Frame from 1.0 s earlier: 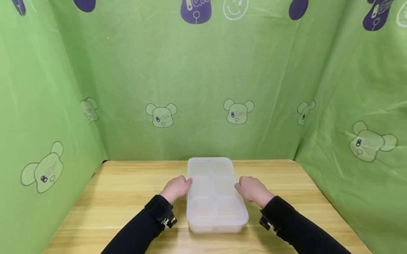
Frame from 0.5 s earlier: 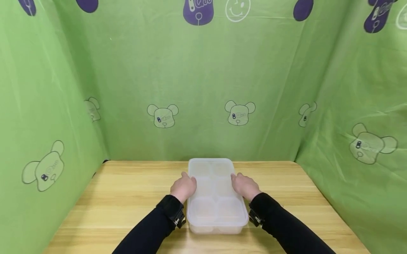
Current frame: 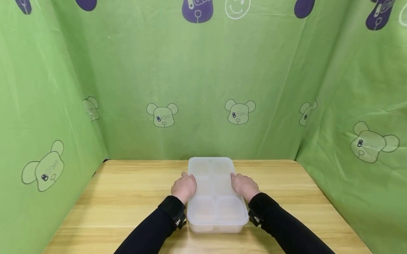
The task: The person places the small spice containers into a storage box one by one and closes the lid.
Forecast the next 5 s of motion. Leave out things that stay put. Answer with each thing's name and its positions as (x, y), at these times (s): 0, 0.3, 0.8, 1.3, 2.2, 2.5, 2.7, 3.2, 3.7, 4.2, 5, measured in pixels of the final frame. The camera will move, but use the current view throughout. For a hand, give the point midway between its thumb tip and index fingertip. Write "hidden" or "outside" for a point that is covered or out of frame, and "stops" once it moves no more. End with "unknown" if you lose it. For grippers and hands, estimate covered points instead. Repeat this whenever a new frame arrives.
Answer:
left hand: (198, 174) (199, 174) (201, 176) (201, 176) (201, 177) (201, 177) (201, 176) (201, 175) (201, 175) (201, 178) (199, 192)

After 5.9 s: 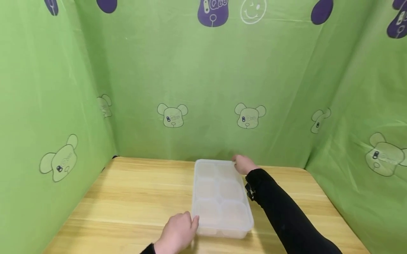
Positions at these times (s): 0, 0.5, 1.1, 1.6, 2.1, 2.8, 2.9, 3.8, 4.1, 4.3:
left hand: (205, 220) (206, 220) (203, 218) (197, 207) (193, 194) (194, 180) (195, 179) (198, 171) stops
right hand: (244, 162) (246, 163) (249, 165) (259, 171) unknown

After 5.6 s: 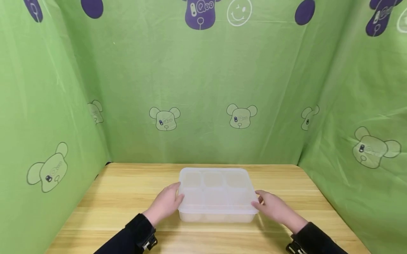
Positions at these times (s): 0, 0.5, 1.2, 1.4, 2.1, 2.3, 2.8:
left hand: (192, 186) (193, 195) (189, 196) (189, 196) (189, 194) stops

